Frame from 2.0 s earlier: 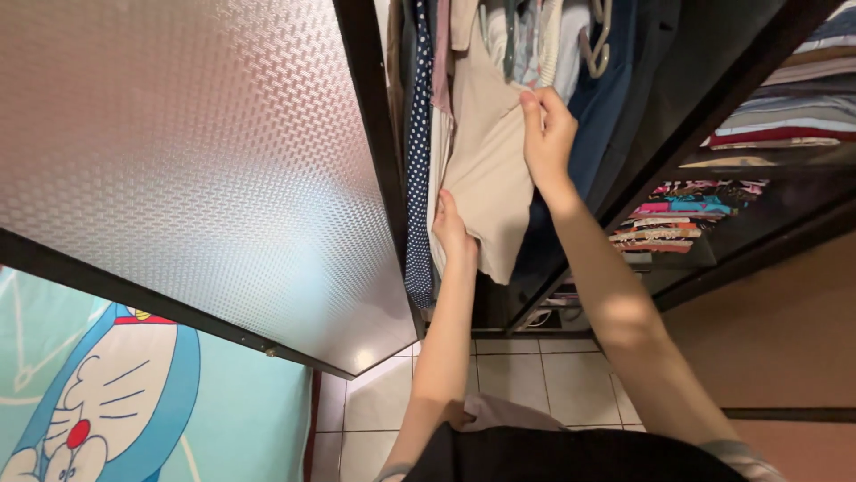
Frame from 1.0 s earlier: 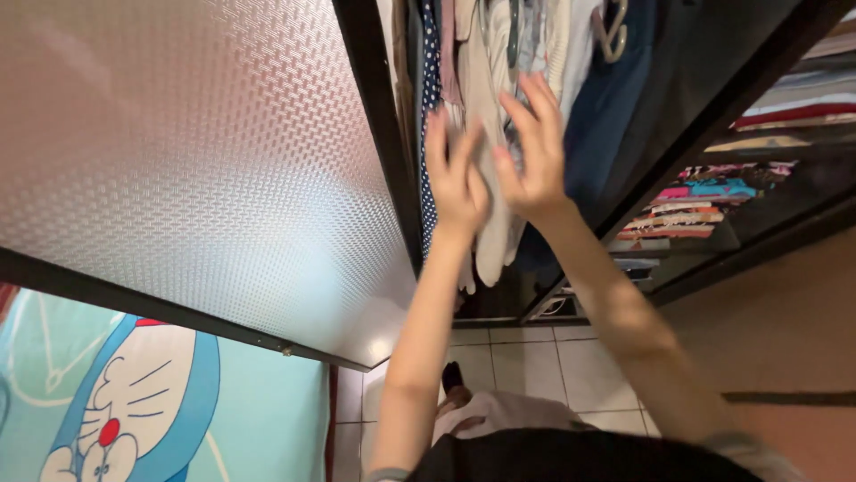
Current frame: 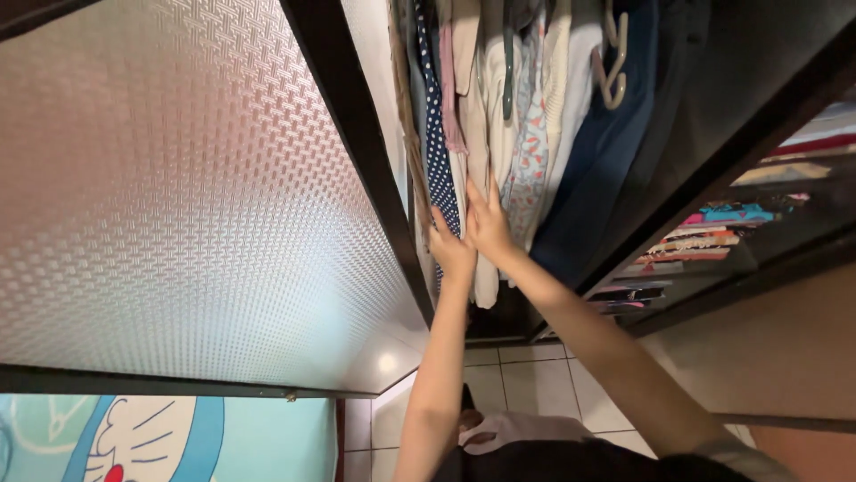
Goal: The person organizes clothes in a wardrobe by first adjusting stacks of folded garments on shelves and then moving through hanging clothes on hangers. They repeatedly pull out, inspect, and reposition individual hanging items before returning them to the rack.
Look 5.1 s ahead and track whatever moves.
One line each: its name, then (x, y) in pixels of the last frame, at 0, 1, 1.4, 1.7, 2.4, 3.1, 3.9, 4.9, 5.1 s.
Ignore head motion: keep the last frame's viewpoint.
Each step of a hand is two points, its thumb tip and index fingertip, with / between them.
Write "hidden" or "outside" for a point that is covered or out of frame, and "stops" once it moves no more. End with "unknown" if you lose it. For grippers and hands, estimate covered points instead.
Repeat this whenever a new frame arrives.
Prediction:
beige hanging shirt: (476, 154) (447, 158) stops
navy polka-dot garment: (440, 167) (415, 185) stops
light blue floral garment: (530, 147) (530, 147) (572, 136) (553, 140) (543, 160) (481, 131) stops
dark blue hanging garment: (599, 154) (599, 154) (591, 155) (586, 154) (580, 160) (522, 158) stops
left hand: (471, 216)/(431, 206) (518, 253)/(488, 237) (544, 175)/(508, 136) (531, 192)/(506, 160) (521, 211)/(503, 190) (532, 336)/(506, 299) (532, 396)/(511, 356) outside/(494, 476) outside
right hand: (472, 206)/(464, 179) (551, 231)/(570, 208) (576, 170)/(632, 137) (573, 188)/(600, 166) (571, 219)/(586, 201) (553, 323)/(583, 278) (569, 391)/(596, 328) outside/(593, 451) outside

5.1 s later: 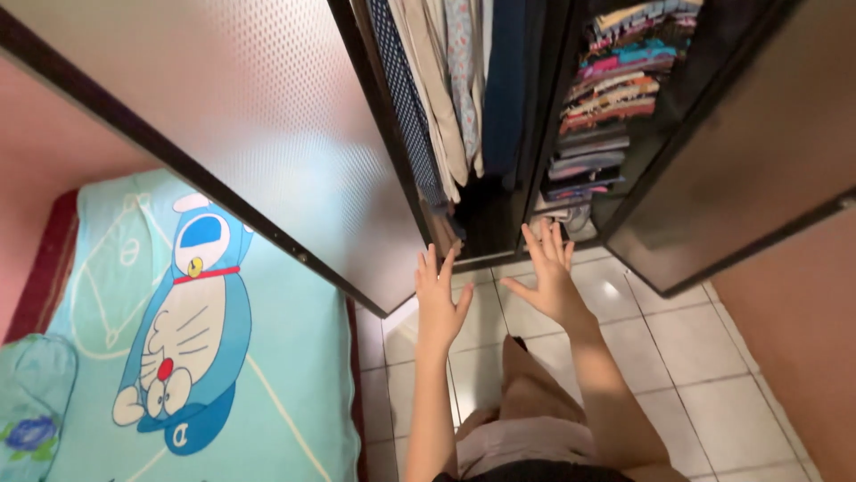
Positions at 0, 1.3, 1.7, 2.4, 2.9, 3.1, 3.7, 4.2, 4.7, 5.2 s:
left hand: (472, 285)/(452, 250) outside/(554, 444) outside outside outside outside outside outside outside outside
right hand: (501, 281)/(523, 225) outside/(645, 443) outside outside outside outside outside outside outside outside

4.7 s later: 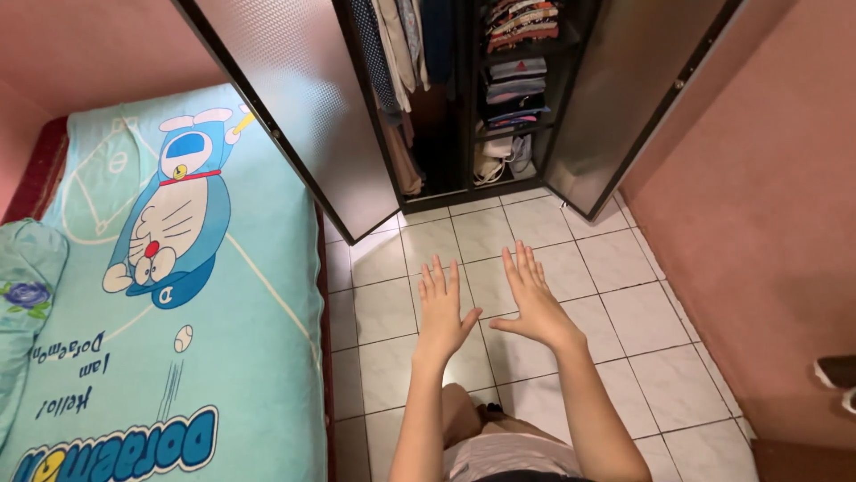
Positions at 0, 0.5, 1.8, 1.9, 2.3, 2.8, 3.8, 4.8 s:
left hand: (481, 310)/(454, 261) (478, 249)/(453, 203) (468, 102)/(451, 60) (479, 90)/(462, 49) (526, 53)/(506, 14) (553, 37)/outside outside outside
right hand: (489, 331)/(504, 251) (492, 274)/(508, 201) (477, 115)/(497, 56) (488, 102)/(506, 40) (537, 64)/(551, 4) (569, 36)/outside outside outside

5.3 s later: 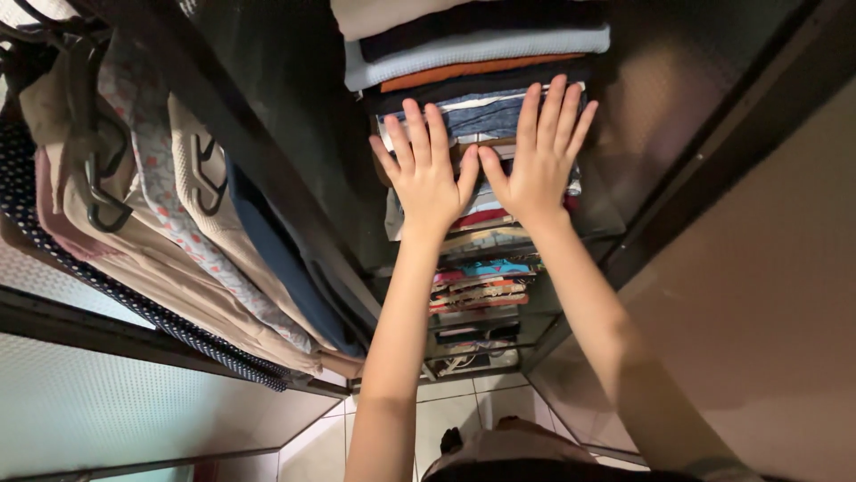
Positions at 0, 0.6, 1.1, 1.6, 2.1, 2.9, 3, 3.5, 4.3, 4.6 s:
left hand: (475, 146)/(432, 107) (476, 152)/(431, 114) (476, 152)/(460, 116) (486, 162)/(470, 119) (478, 158)/(426, 121) (474, 154)/(422, 119) (474, 155)/(420, 119) (474, 198)/(423, 156) (476, 207)/(429, 161) (475, 206)/(429, 161)
right hand: (479, 147)/(534, 89) (479, 154)/(534, 98) (478, 156)/(517, 103) (477, 171)/(521, 104) (483, 165)/(549, 104) (490, 161)/(558, 101) (490, 161)/(558, 101) (486, 207)/(539, 144) (479, 217)/(521, 156) (480, 217)/(518, 159)

